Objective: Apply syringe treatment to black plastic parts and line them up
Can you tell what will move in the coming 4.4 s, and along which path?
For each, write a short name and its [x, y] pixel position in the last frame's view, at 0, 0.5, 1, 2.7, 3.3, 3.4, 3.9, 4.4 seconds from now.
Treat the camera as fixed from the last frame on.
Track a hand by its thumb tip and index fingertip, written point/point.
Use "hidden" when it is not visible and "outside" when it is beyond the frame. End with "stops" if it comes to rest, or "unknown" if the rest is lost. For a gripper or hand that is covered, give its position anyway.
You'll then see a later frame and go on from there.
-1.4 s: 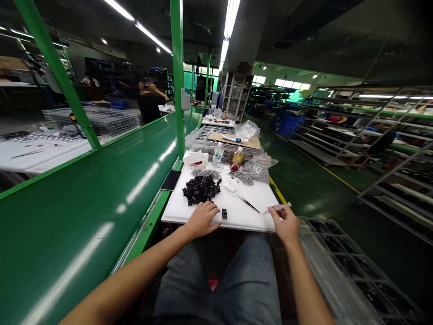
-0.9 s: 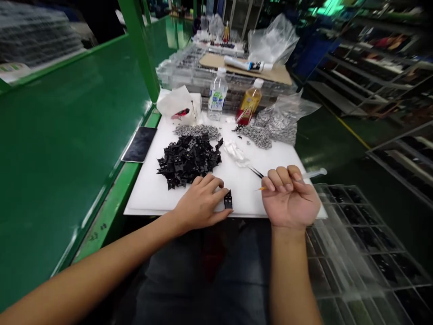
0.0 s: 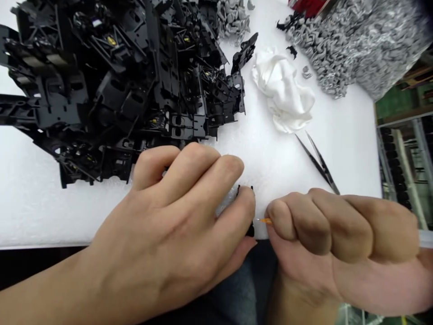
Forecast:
clear syringe with orange needle: [359, 231] [364, 234] hidden hidden [377, 256] [377, 256] [376, 255] [385, 259]
left hand: [250, 233]/[234, 206] [246, 243]/[242, 195] [255, 239]/[236, 204] [257, 240]/[236, 203] [258, 238]/[240, 202] [258, 239]/[241, 201] [256, 241]/[240, 201] [253, 239]/[243, 204]

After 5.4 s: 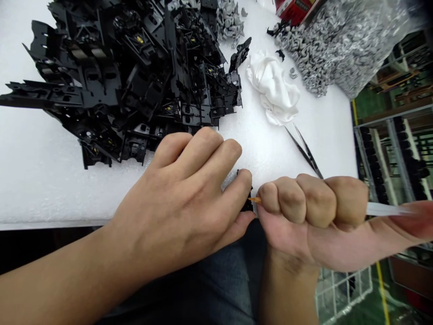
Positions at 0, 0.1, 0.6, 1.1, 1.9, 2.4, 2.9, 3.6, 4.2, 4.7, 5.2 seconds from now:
clear syringe with orange needle: [342, 207] [342, 208] [343, 208] [343, 212] [343, 217] hidden outside stops
black plastic chassis part: [247, 193] [248, 193] [248, 194] [247, 193] [246, 193] [247, 192] [240, 194] [238, 197] [240, 197] [243, 194] [244, 194]
small gray plastic insert: hidden hidden hidden hidden hidden hidden hidden [220, 5] hidden [278, 158] [261, 165]
left hand: [252, 210]/[238, 185] [253, 211]/[238, 185] [252, 209]/[240, 186] [253, 211]/[238, 182] [258, 213]/[239, 187] [248, 209]/[242, 177] [241, 214]/[237, 182] [243, 220]/[232, 187] [245, 217]/[235, 184] [243, 213]/[240, 179] [247, 214]/[241, 179]

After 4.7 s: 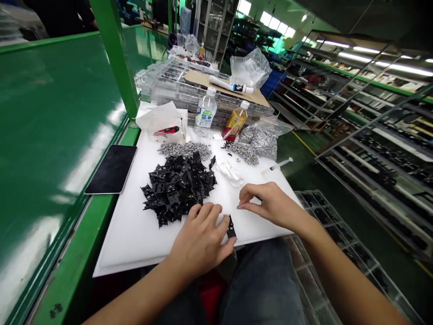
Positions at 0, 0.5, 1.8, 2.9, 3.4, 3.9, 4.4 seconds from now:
small gray plastic insert: [238, 207] [236, 211] [234, 227] hidden hidden hidden hidden
small gray plastic insert: hidden hidden hidden [237, 157] [246, 186] [241, 220] [234, 230]
right hand: [240, 206]/[242, 203] [239, 211]/[236, 213] [237, 227]/[240, 231] [243, 160]/[238, 162] [245, 183]/[246, 185] [242, 219]/[244, 221] [241, 229]/[240, 233]

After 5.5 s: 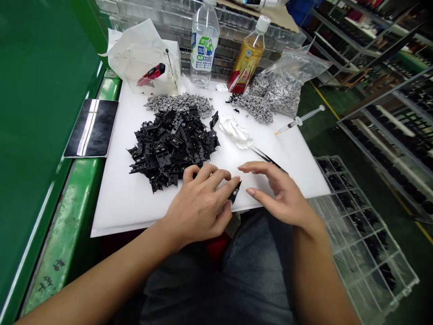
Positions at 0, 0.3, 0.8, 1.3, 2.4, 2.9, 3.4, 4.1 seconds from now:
left hand: [232, 200]/[239, 181] [231, 197]/[230, 194] [231, 198]/[236, 192] [231, 198]/[235, 192] [232, 198]/[234, 195] [232, 198]/[234, 194] [229, 197]/[235, 190] [227, 194]/[235, 190]
right hand: [248, 188]/[243, 170] [245, 194]/[241, 181] [247, 196]/[236, 187] [246, 195]/[243, 182] [249, 194]/[237, 186] [245, 196]/[236, 186] [250, 194]/[248, 174] [251, 193]/[248, 182]

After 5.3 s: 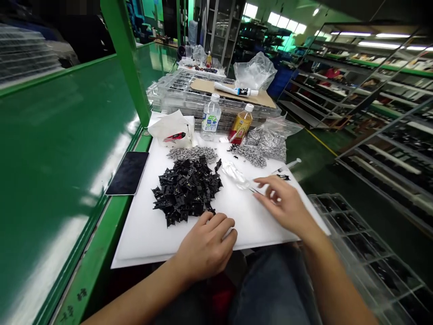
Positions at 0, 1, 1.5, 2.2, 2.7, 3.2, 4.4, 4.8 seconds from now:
clear syringe with orange needle: [286, 167] [286, 167] [287, 165] [313, 209] [275, 212] [271, 219] stops
left hand: [230, 239]/[232, 239] [232, 231]/[228, 226] [238, 239]/[240, 219] [240, 239]/[232, 222] [244, 245]/[233, 224] stops
right hand: [261, 193]/[257, 181] [239, 248]/[244, 237] [283, 167]/[288, 165] [306, 204]/[301, 208] [301, 201]/[276, 223] [286, 213]/[280, 229] [279, 213]/[281, 233] [278, 216]/[281, 233]

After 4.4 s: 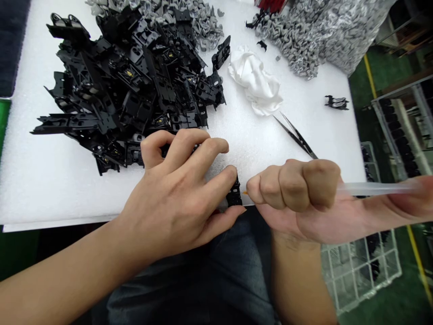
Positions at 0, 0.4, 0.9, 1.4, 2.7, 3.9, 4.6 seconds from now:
clear syringe with orange needle: [335, 190] [337, 191] [337, 193] [339, 202] [341, 201] [328, 200] [332, 204]

